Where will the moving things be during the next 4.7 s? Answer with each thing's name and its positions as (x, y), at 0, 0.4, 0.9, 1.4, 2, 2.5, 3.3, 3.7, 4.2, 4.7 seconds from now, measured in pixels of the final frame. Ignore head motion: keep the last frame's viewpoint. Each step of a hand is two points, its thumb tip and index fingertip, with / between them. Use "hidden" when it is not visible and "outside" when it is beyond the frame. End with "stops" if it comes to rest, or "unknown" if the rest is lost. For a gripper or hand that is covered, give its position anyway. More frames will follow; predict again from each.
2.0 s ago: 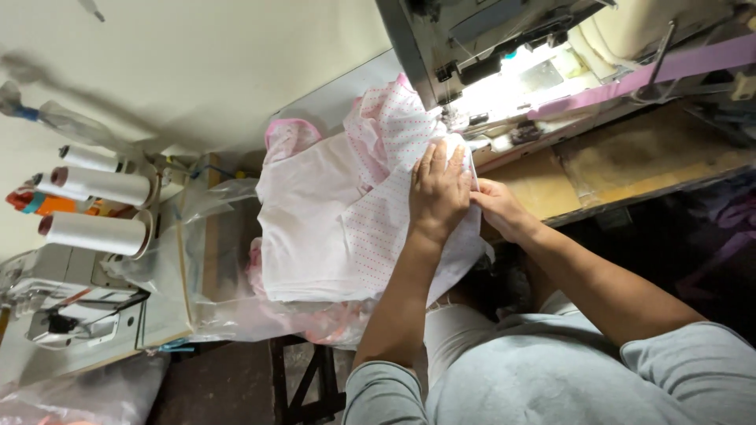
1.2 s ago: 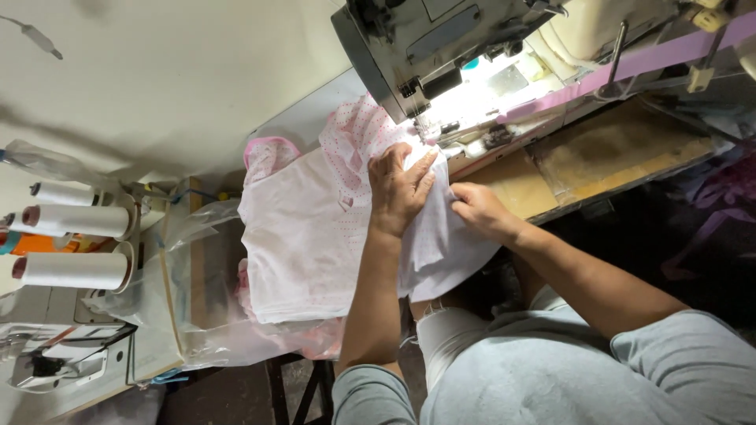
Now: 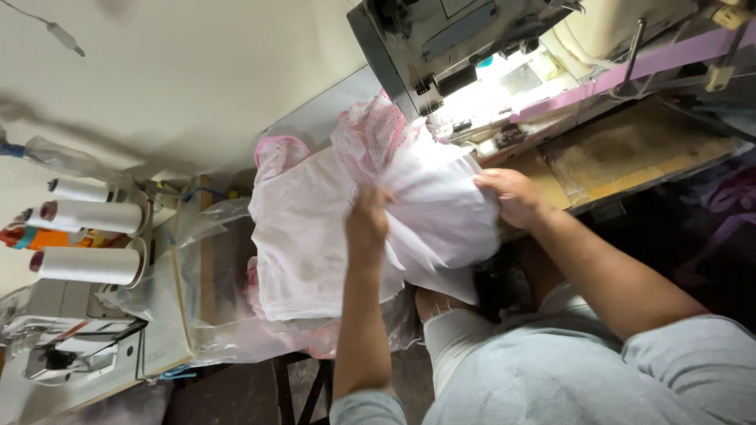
white baby garment with pink dots: (431, 207) (397, 187) (416, 199) (398, 186) (406, 178) (421, 186) (417, 169) (388, 162) (386, 152) (374, 149)
left hand: (375, 200)/(389, 199) (437, 181)/(436, 162) (417, 140)/(405, 124) (448, 172)/(443, 151) (437, 174)/(444, 157) (425, 252)/(431, 234) (385, 185)/(400, 177) (453, 177)/(455, 160) (447, 178)/(448, 160) (384, 203)/(389, 195)
right hand: (472, 181)/(471, 182) (438, 189)/(439, 187) (444, 180)/(443, 184) (442, 193)/(440, 193) (447, 186)/(451, 192) (471, 166)/(467, 171) (467, 167)/(469, 171) (443, 193)/(447, 189) (452, 171)/(450, 174) (477, 175)/(479, 180)

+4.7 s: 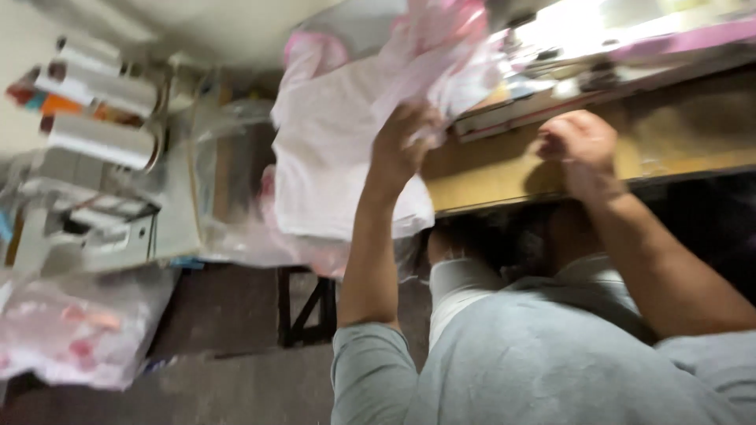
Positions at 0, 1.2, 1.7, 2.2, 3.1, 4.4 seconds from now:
white baby garment with pink dots: (437, 65) (445, 35) (445, 35) (445, 35) (445, 35) hidden
white baby garment with pink dots: (334, 148) (451, 236) (436, 184) (469, 182) (483, 186) (479, 129)
left hand: (432, 135)/(439, 126) (379, 174)/(389, 172) (521, 119)/(523, 88) (508, 100)/(511, 80) (504, 110)/(519, 94) (475, 113)/(476, 87)
right hand: (547, 123)/(546, 129) (537, 123)/(536, 126) (509, 135)/(510, 141) (509, 123)/(513, 124) (511, 120)/(509, 126) (498, 122)/(506, 118)

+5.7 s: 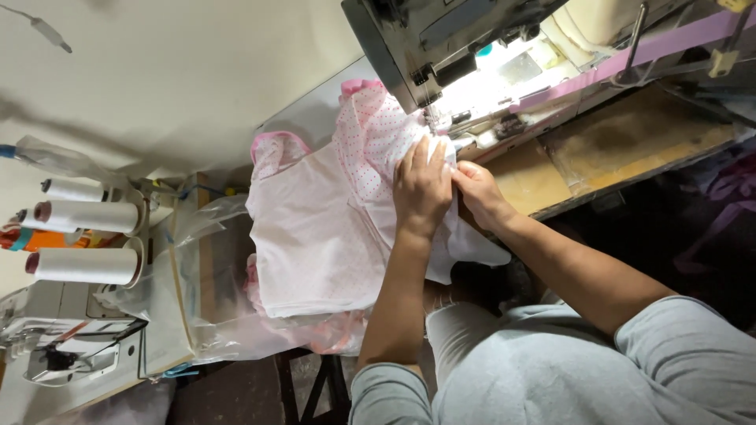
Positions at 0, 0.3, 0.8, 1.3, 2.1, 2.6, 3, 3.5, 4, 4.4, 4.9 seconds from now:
white baby garment with pink dots: (402, 183) (404, 179) (415, 188) (419, 175) (430, 203) (408, 168) (381, 159) (358, 146) stops
left hand: (444, 162)/(441, 142) (444, 167)/(451, 153) (438, 166)/(448, 151) (439, 238)/(445, 228) (399, 253)/(400, 245) (370, 161)/(375, 158) (438, 171)/(433, 150) (414, 129)/(394, 111) (361, 257)/(357, 250) (369, 276)/(366, 275) (360, 279)/(361, 268)
right hand: (447, 169)/(449, 179) (432, 187)/(449, 179) (446, 187)/(449, 191) (466, 189)/(443, 167) (471, 192)/(471, 188) (473, 192)/(465, 181) (442, 182)/(441, 180) (445, 168)/(444, 176) (456, 188)/(458, 197) (361, 247)/(335, 231) (374, 233)/(355, 226)

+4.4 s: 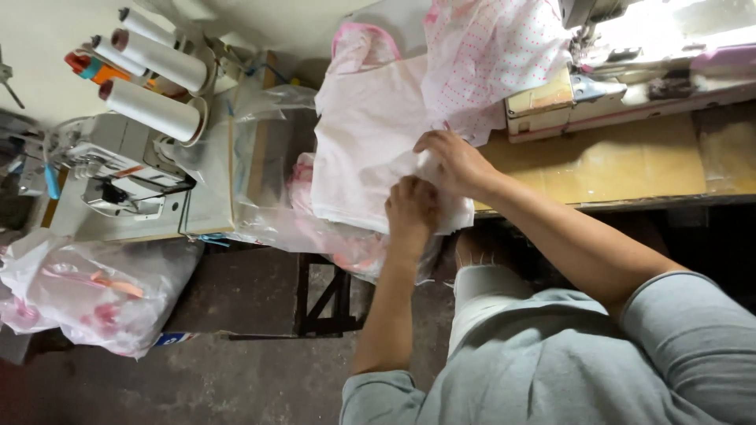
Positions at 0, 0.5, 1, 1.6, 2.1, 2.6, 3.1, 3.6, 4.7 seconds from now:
white baby garment with pink dots: (378, 142) (374, 141) (381, 139) (439, 225) (475, 195) (477, 176) (518, 179) (542, 153) (514, 138)
left hand: (431, 202)/(429, 200) (422, 202)/(426, 192) (424, 197)/(424, 185) (407, 251)/(419, 254) (558, 129)/(567, 104) (587, 106)/(587, 75) (574, 101)/(586, 85) (516, 188)/(523, 178) (555, 61)/(540, 27)
right hand: (441, 168)/(420, 143) (456, 158)/(439, 145) (448, 166)/(433, 150) (566, 244)/(548, 271) (569, 113)/(554, 125) (565, 139)/(563, 136) (563, 140)/(568, 142) (586, 128)/(594, 136) (572, 111)/(570, 120)

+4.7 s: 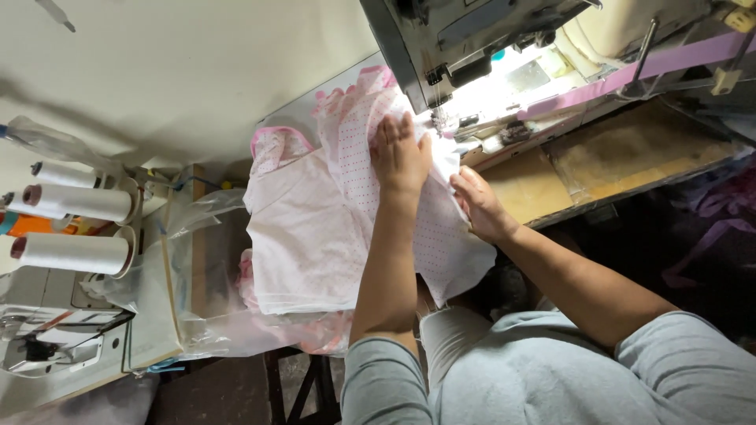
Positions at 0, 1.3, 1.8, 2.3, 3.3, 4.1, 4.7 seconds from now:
white baby garment with pink dots: (419, 201) (418, 194) (437, 184) (410, 156) (374, 119) (365, 134) (365, 134)
white baby garment with pink dots: (301, 230) (301, 230) (301, 230) (301, 230) (301, 230) (285, 251) (341, 362)
left hand: (427, 136)/(407, 114) (448, 175)/(453, 159) (446, 228)/(448, 212) (367, 162)/(377, 143) (425, 125)/(399, 106) (345, 270)/(348, 269) (378, 370)/(398, 353)
right hand: (450, 174)/(451, 181) (453, 209)/(453, 213) (461, 165)/(469, 178) (450, 170)/(451, 173) (462, 169)/(461, 176) (362, 251)/(343, 250) (483, 315)/(504, 310)

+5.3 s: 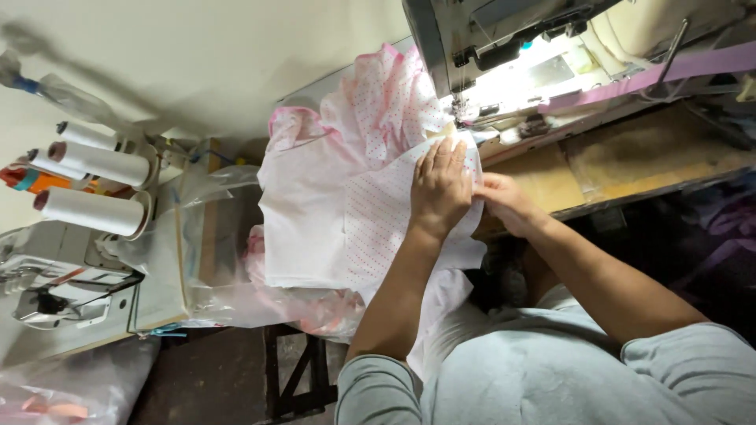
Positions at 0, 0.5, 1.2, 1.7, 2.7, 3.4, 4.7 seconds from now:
white baby garment with pink dots: (399, 230) (429, 220) (435, 185) (462, 185) (500, 208) (492, 209) (412, 192)
left hand: (467, 170)/(464, 142) (449, 132)/(446, 117) (447, 223)/(441, 212) (465, 231)/(470, 213) (429, 262)/(446, 258) (424, 268)/(436, 264) (454, 162)/(451, 143)
right hand: (466, 183)/(464, 187) (459, 176)/(459, 174) (483, 157)/(481, 158) (479, 163)/(498, 163) (487, 159)/(483, 165) (490, 185)/(489, 173) (458, 171)/(456, 172)

